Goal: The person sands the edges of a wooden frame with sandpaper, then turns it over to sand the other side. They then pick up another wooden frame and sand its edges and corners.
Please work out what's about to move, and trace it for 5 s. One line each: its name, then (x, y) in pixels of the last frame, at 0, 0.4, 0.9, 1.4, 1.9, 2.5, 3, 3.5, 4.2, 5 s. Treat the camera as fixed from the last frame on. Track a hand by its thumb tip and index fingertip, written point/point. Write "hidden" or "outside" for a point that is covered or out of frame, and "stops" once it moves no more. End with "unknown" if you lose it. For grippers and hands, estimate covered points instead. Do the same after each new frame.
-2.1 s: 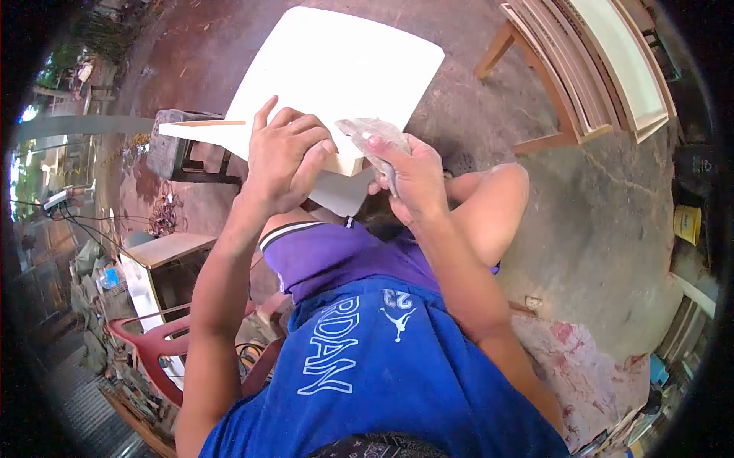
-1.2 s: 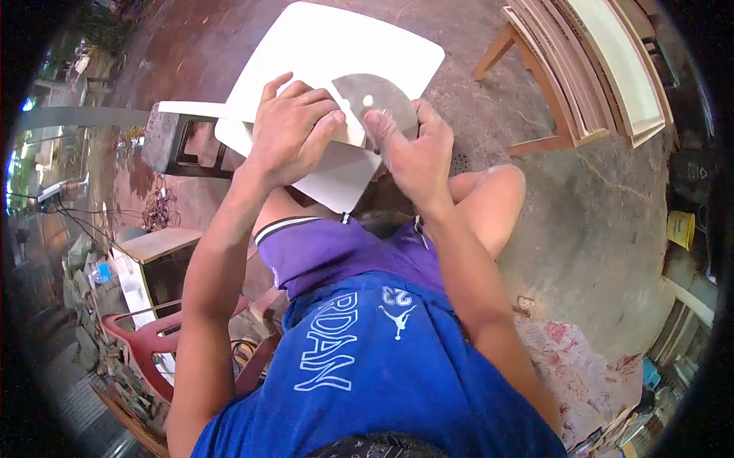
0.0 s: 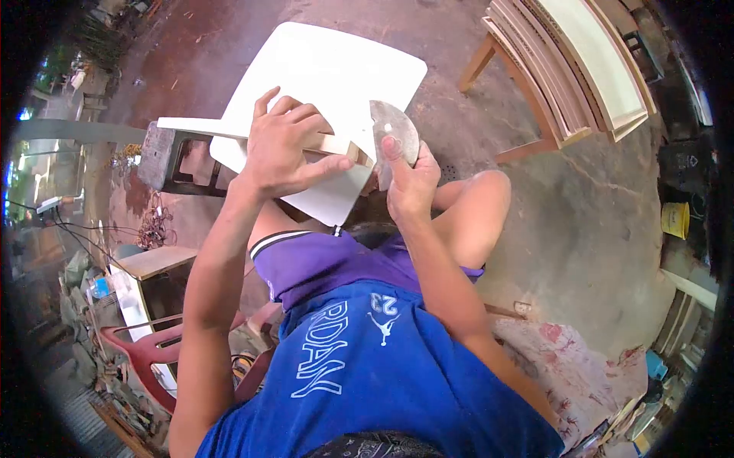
shallow wooden tray frame: (281, 142) (305, 148) (276, 118) (227, 117) (212, 113) (209, 106) (209, 121) (210, 117) (213, 110) (222, 102)
folded grey sandpaper disc: (392, 135) (450, 159) (442, 119) (319, 102) (286, 58) (291, 52) (269, 70) (272, 65) (303, 71) (281, 41)
left hand: (344, 149)/(323, 135) (328, 128)/(314, 119) (114, 103)/(137, 85) (180, 73)/(189, 59) (210, 70)/(215, 77) (214, 63)/(218, 70) (205, 71)/(213, 77) (206, 70)/(214, 78) (208, 62)/(216, 71) (217, 61)/(223, 70)
right hand: (389, 136)/(388, 141) (450, 159)/(447, 156) (463, 123)/(423, 90) (331, 97)/(312, 86) (269, 67)/(283, 63) (268, 65)/(293, 55) (251, 74)/(276, 67) (255, 65)/(274, 61) (277, 71)/(301, 70) (260, 59)/(283, 54)

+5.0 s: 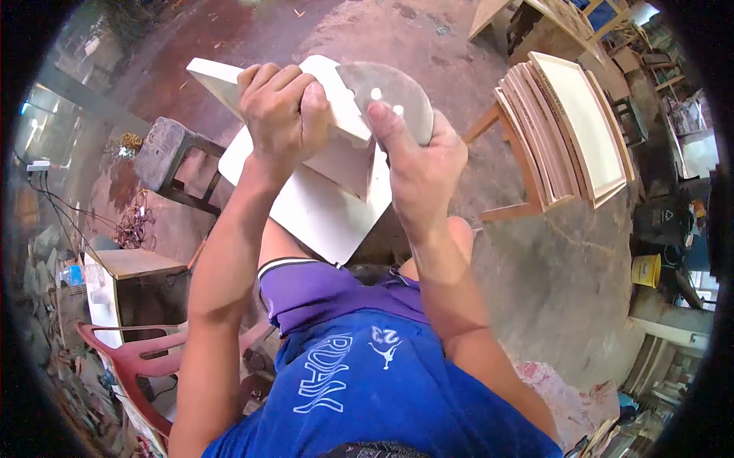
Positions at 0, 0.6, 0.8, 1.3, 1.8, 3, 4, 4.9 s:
shallow wooden tray frame: (307, 133) (306, 135) (305, 137) (308, 135) (306, 135) (303, 134) (334, 141) (298, 160)
folded grey sandpaper disc: (390, 101) (398, 90) (407, 107) (381, 121) (377, 120) (396, 109) (417, 161) (380, 166)
left hand: (317, 92)/(312, 101) (315, 93)/(310, 100) (311, 94)/(305, 104) (313, 92)/(303, 102) (313, 92)/(303, 103) (316, 84)/(311, 96) (373, 112)/(337, 96) (313, 176)/(308, 170)
right hand: (375, 113)/(381, 110) (386, 96)/(391, 95) (407, 107)/(399, 100) (369, 131)/(377, 123) (361, 132)/(378, 128) (391, 117)/(393, 115) (418, 161)/(416, 162) (399, 177)/(374, 174)

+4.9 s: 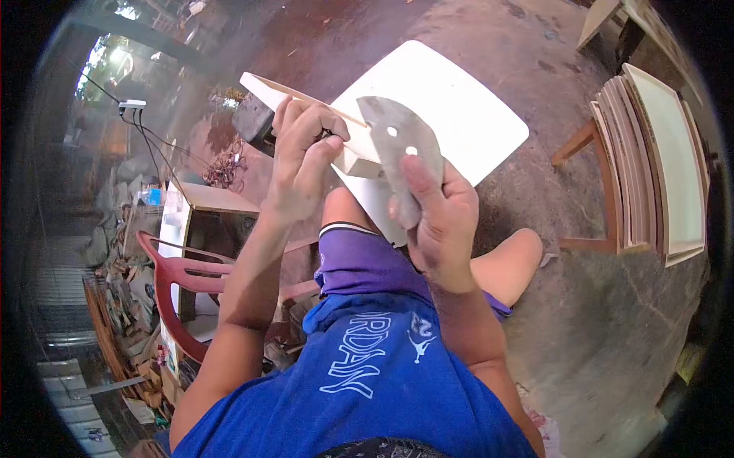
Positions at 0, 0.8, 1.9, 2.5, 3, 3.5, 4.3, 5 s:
shallow wooden tray frame: (327, 128) (308, 134) (327, 114) (328, 107) (334, 116) (376, 161) (371, 161) (377, 160)
folded grey sandpaper disc: (401, 143) (362, 148) (391, 110) (441, 112) (505, 165) (542, 171) (523, 171) (490, 171)
left hand: (335, 144)/(338, 138) (328, 154)/(324, 146) (371, 136)/(368, 101) (368, 129)/(373, 48) (386, 135)/(366, 106) (267, 93)/(277, 97) (446, 194)/(433, 173) (445, 181)/(437, 166)
right hand: (415, 156)/(399, 152) (364, 150)/(362, 149) (377, 126)/(398, 123) (409, 117)/(431, 124) (503, 164)/(508, 163) (550, 177)/(544, 169) (532, 182)/(528, 177) (490, 168)/(482, 165)

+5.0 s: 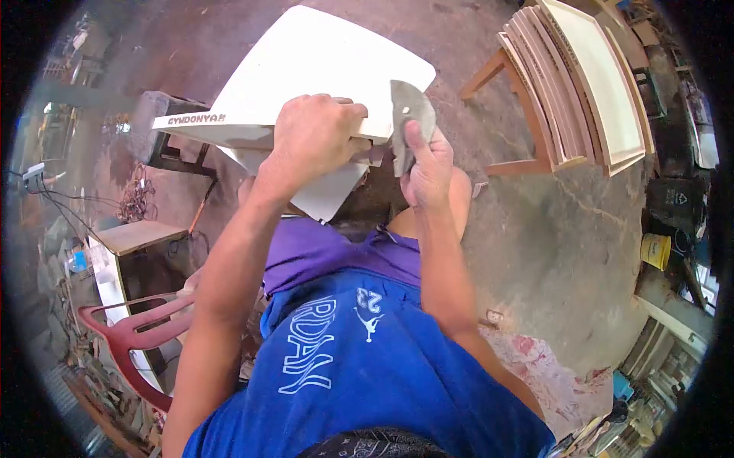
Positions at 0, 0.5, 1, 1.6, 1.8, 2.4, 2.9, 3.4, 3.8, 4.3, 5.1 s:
shallow wooden tray frame: (281, 140) (280, 136) (286, 137) (290, 146) (284, 158) (282, 155) (286, 155) (289, 138) (282, 136) (283, 142) (281, 160)
folded grey sandpaper disc: (411, 119) (389, 111) (395, 101) (413, 103) (398, 151) (377, 158) (376, 165) (423, 140) (417, 126) (416, 117) (405, 133)
left hand: (362, 142)/(349, 129) (359, 138)/(350, 123) (369, 136)/(355, 123) (357, 160)/(346, 148) (345, 171)/(345, 159) (344, 166)/(343, 156) (342, 175)/(345, 163) (362, 142)/(352, 126) (357, 135)/(348, 123) (363, 145)/(348, 130) (353, 174)/(346, 159)
right hand: (410, 117)/(400, 115) (388, 115)/(388, 117) (388, 107)/(397, 111) (411, 106)/(411, 109) (400, 168)/(401, 158) (387, 185)/(378, 144) (390, 193)/(375, 157) (413, 149)/(409, 141) (392, 132)/(397, 128) (408, 122)/(407, 117) (405, 131)/(400, 132)

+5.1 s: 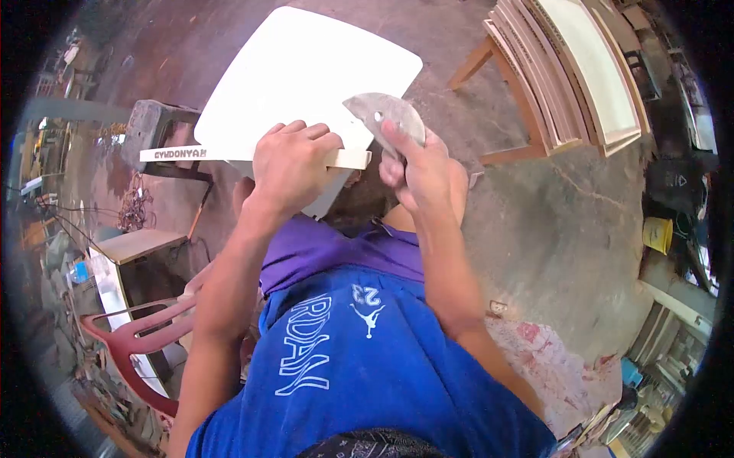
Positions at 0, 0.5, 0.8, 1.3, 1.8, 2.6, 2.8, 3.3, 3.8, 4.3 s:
shallow wooden tray frame: (266, 156) (275, 170) (269, 166) (276, 149) (282, 145) (285, 152) (290, 155) (287, 155) (285, 146) (259, 98)
folded grey sandpaper disc: (387, 120) (372, 161) (394, 141) (353, 150) (328, 163) (349, 174) (363, 172) (366, 149) (370, 146) (474, 85)
left hand: (338, 165)/(331, 151) (330, 192)/(332, 186) (290, 195)/(288, 177) (310, 186)/(322, 175) (310, 186)/(319, 161) (308, 190)/(319, 176) (309, 191)/(323, 179) (305, 190)/(322, 181) (313, 182)/(331, 166) (187, 121)/(179, 91)
right hand: (386, 117)/(383, 120) (369, 157)/(366, 159) (401, 160)/(408, 136) (365, 179)/(353, 146) (347, 192)/(342, 152) (374, 191)/(377, 152) (375, 204)/(367, 168) (371, 170)/(370, 143) (372, 159)/(363, 141) (476, 108)/(468, 76)

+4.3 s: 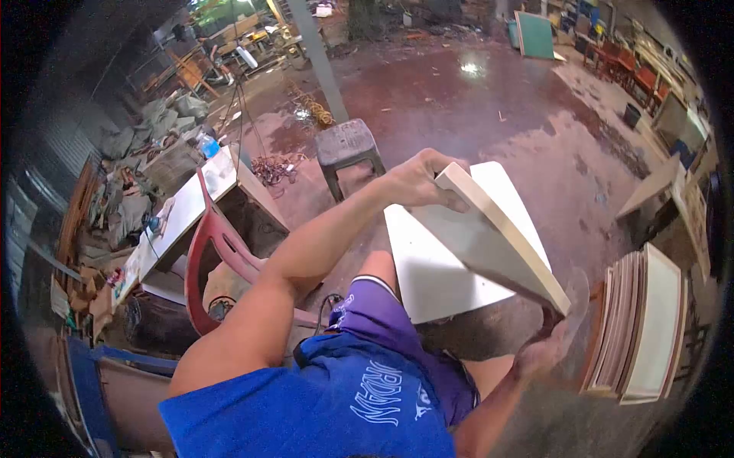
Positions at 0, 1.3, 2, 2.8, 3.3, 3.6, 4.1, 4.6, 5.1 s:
shallow wooden tray frame: (487, 235) (492, 228) (489, 226) (482, 234) (481, 237) (484, 241) (487, 240) (483, 231) (476, 259)
folded grey sandpaper disc: (573, 307) (546, 245) (542, 244) (537, 247) (537, 250) (546, 247) (526, 248) (512, 271) (520, 293)
left hand: (461, 213)/(469, 195) (513, 267)/(520, 229) (513, 266)/(515, 226) (501, 274)/(503, 235) (498, 273)/(504, 238) (499, 277)/(507, 239) (497, 276)/(511, 240) (489, 264)/(507, 243) (462, 313)/(454, 262)
right hand: (566, 319)/(574, 300) (543, 254)/(541, 245) (538, 251)/(539, 246) (527, 254)/(532, 253) (529, 256)/(531, 256) (533, 252)/(539, 253) (525, 259)/(525, 248) (497, 275)/(511, 264) (513, 295)/(516, 291)

